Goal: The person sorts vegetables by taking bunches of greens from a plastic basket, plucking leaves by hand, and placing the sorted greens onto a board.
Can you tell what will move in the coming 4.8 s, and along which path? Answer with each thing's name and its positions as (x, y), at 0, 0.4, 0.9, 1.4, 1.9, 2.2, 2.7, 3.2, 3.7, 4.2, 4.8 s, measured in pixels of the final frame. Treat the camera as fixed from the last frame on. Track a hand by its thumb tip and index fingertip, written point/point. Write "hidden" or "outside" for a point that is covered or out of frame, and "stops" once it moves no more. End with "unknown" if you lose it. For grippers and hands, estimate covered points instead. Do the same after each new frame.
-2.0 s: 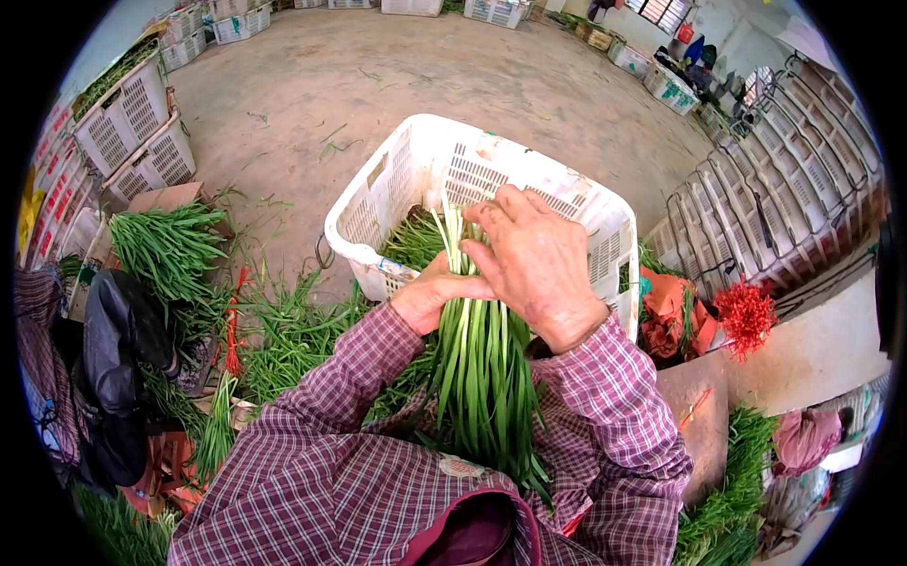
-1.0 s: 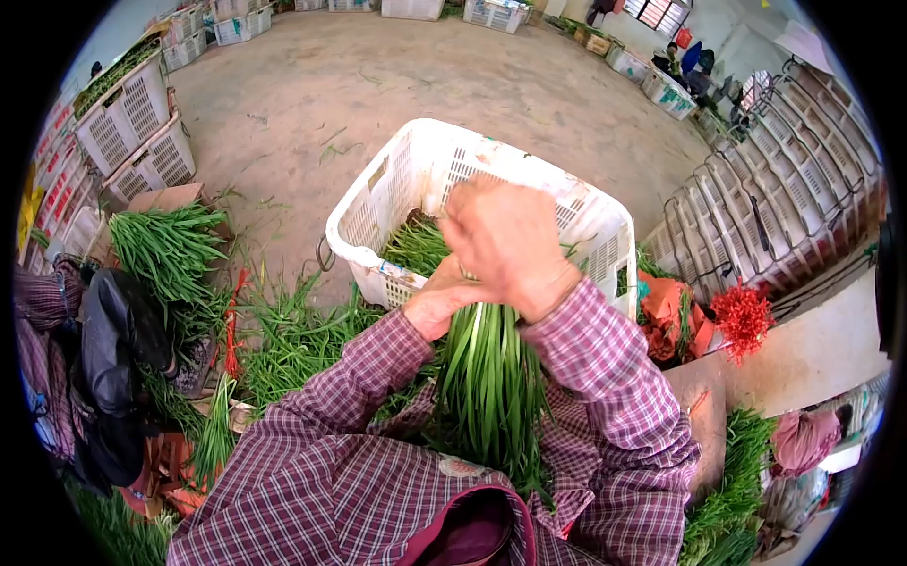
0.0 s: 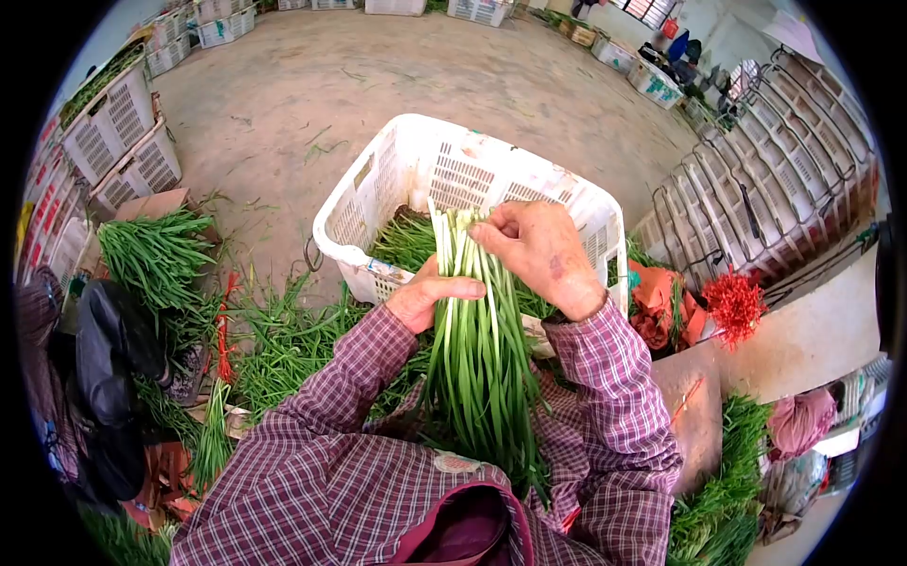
bunch of garlic chives with trimmed white stems: (478, 340) (479, 343) (482, 351) (463, 256) (415, 114) (403, 62) (426, 323) (428, 321) (427, 325) (421, 323) (421, 320)
left hand: (479, 291)/(483, 243) (475, 292)/(499, 230) (455, 287)/(489, 235) (428, 73)/(437, 51) outside outside (475, 421)/(491, 421) (485, 428)/(501, 423) (495, 423)/(509, 416) (497, 425)/(498, 415) (500, 424)/(501, 414)
right hand: (478, 229)/(499, 236) (631, 18)/(605, 38) (492, 282)/(507, 253) (514, 301)/(522, 237) (565, 320)/(558, 306) (519, 353)/(516, 337) (558, 360)/(557, 347) (534, 365)/(535, 353) (493, 319)/(488, 313) (454, 290)/(448, 264) (447, 290)/(445, 283)

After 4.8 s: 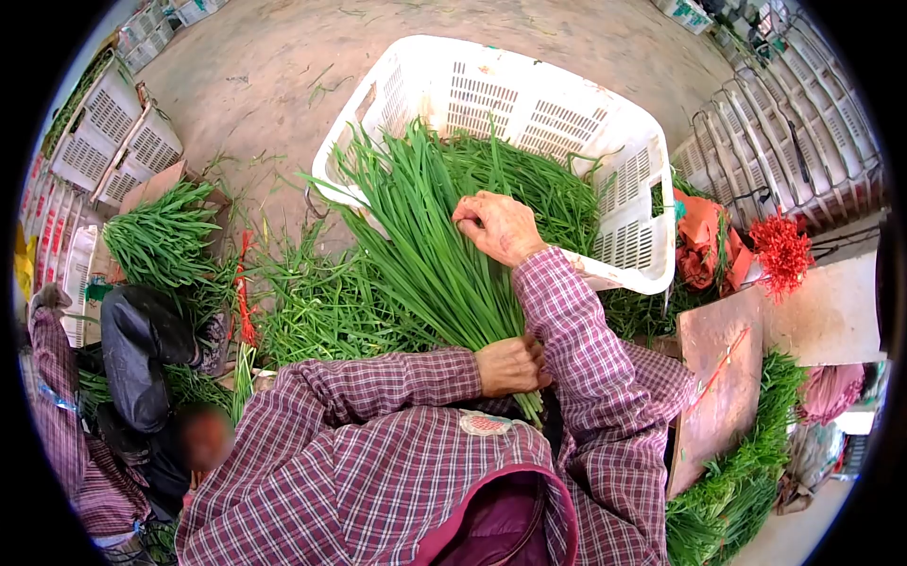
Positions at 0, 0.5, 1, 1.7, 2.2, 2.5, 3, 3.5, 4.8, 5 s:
bunch of garlic chives with trimmed white stems: (439, 262) (442, 265) (444, 263) (441, 265) (443, 262) (448, 259) (516, 267) (530, 305) (504, 299) (503, 285)
left hand: (532, 380)/(534, 369) (527, 383)/(535, 371) (533, 377)/(546, 365) (529, 379)/(535, 368) (526, 381)/(532, 371) (530, 383)/(548, 373) (593, 371)/(629, 370) (573, 435)/(581, 427) (587, 431)/(609, 423) (583, 433)/(606, 425)
right hand: (465, 226)/(463, 218) (480, 247)/(476, 246) (486, 247)/(471, 238) (483, 250)/(468, 245) (477, 261)/(478, 257) (490, 240)/(494, 236) (636, 259)/(649, 231) (636, 282)/(634, 276) (528, 274)/(539, 267) (548, 284)/(556, 279)

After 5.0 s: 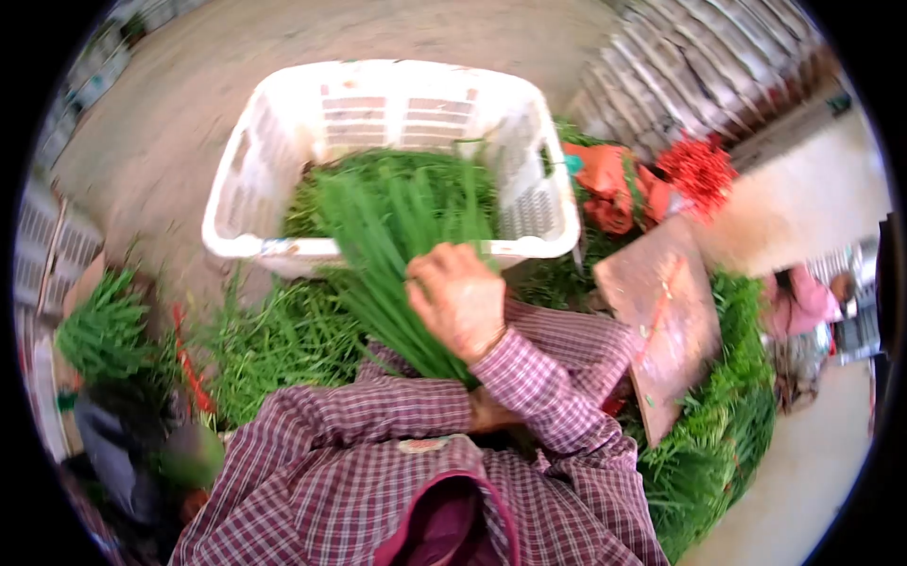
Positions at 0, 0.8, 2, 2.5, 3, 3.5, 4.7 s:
bunch of garlic chives with trimmed white stems: (404, 290) (423, 283) (422, 287) (422, 293) (412, 284) (419, 298) (208, 182)
left hand: (528, 410)/(551, 397) (519, 412)/(544, 403) (513, 416)/(519, 405) (515, 414)/(512, 403) (519, 414)/(512, 409) (514, 418)/(516, 410) unknown
right hand: (417, 280)/(424, 273) (427, 321)/(419, 320) (675, 151)/(692, 141) (399, 159)/(392, 149) (379, 173)/(375, 166) (328, 228)/(329, 217) (499, 270)/(499, 245)

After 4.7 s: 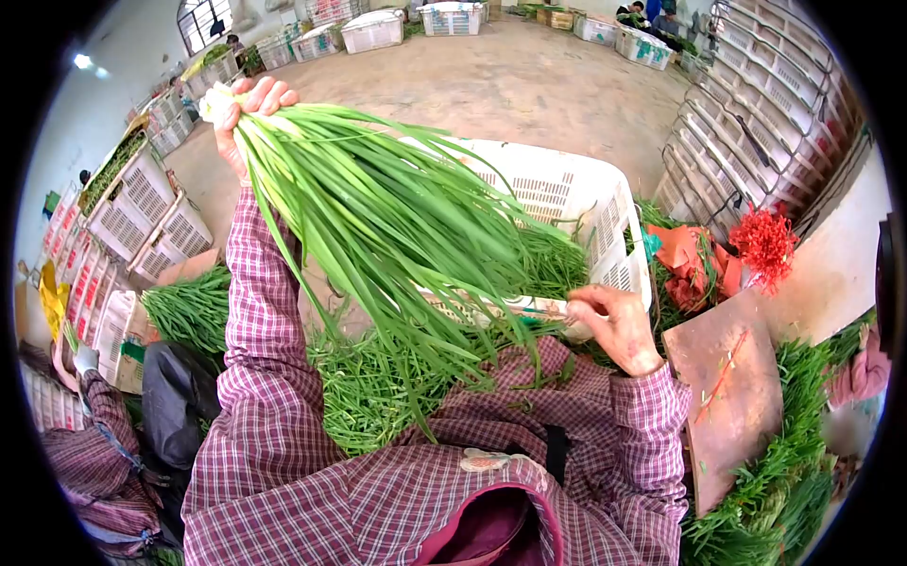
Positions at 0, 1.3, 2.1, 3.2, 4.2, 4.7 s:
bunch of garlic chives with trimmed white stems: (376, 205) (572, 191) (516, 221) (770, 219) (730, 378) (743, 387)
left hand: (229, 113)/(236, 92) (638, 116)/(635, 74) (494, 84)/(497, 56) (856, 259)/(868, 216) (448, 230)/(448, 219) (360, 240)/(337, 221)
right hand: (575, 309)/(577, 292) (534, 297)/(651, 162) (591, 211)/(596, 209) (795, 288)/(861, 279) (734, 358)/(758, 312) (476, 234)/(481, 213)

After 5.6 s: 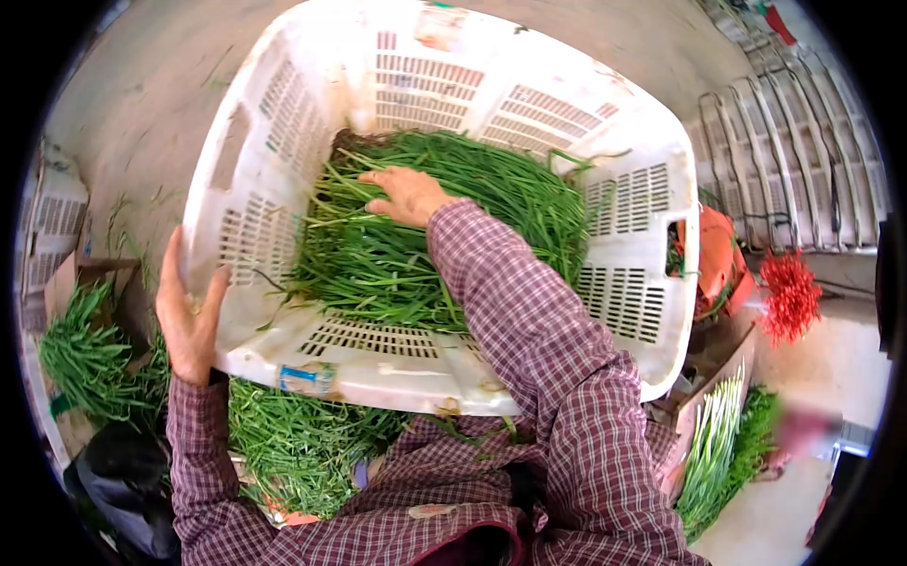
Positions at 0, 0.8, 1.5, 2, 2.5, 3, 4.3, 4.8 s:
bunch of leafy untrimmed garlic chives: hidden (486, 188) (485, 183) (473, 181) (465, 186) (478, 185) (545, 204) (536, 215)
left hand: (216, 274)/(182, 227) (218, 273)/(186, 223) (223, 275)/(186, 224) (221, 278)/(186, 223) (228, 276)/(188, 224) (226, 277)/(185, 226) (631, 236)/(592, 233) (571, 205)/(602, 216)
right hand: (375, 207)/(375, 176) (578, 220)/(579, 188) (558, 224)/(565, 181) (560, 231)/(563, 193) (563, 238)/(572, 203) (574, 212)/(575, 186) (602, 288)/(618, 223) (605, 276)/(613, 217)

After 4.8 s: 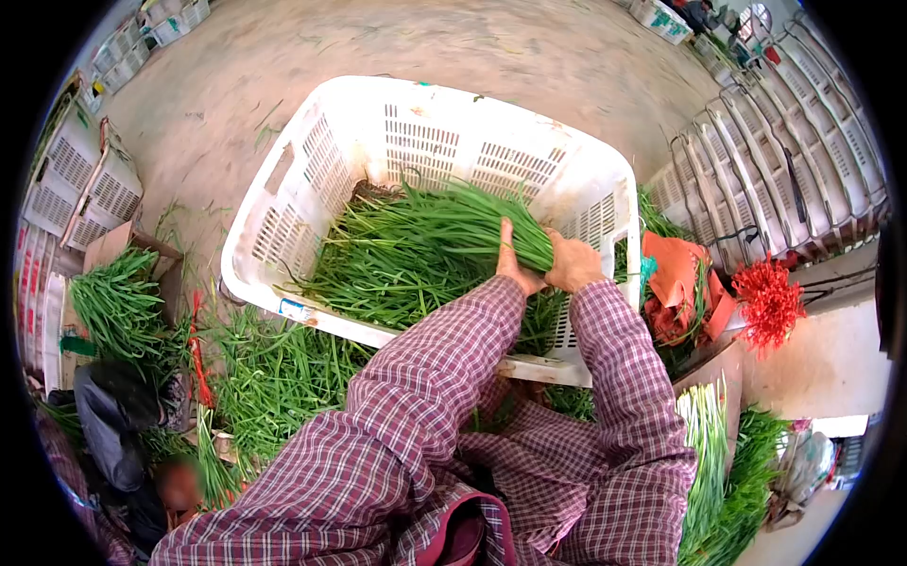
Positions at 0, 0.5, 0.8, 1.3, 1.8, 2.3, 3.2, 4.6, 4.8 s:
bunch of leafy untrimmed garlic chives: (482, 226) (563, 220) (647, 259) outside (254, 511) (241, 454) (248, 359) (216, 263) (183, 266)
left hand: (508, 217)/(543, 231) (451, 217)/(478, 231) (439, 189)/(434, 204) unknown
right hand: (545, 276)/(550, 229) (678, 268)/(660, 210) (765, 297)/(747, 231) outside (222, 518)/(175, 528) (157, 371)/(113, 433) (117, 398)/(186, 275) (371, 455)/(358, 430) (489, 468)/(464, 456)

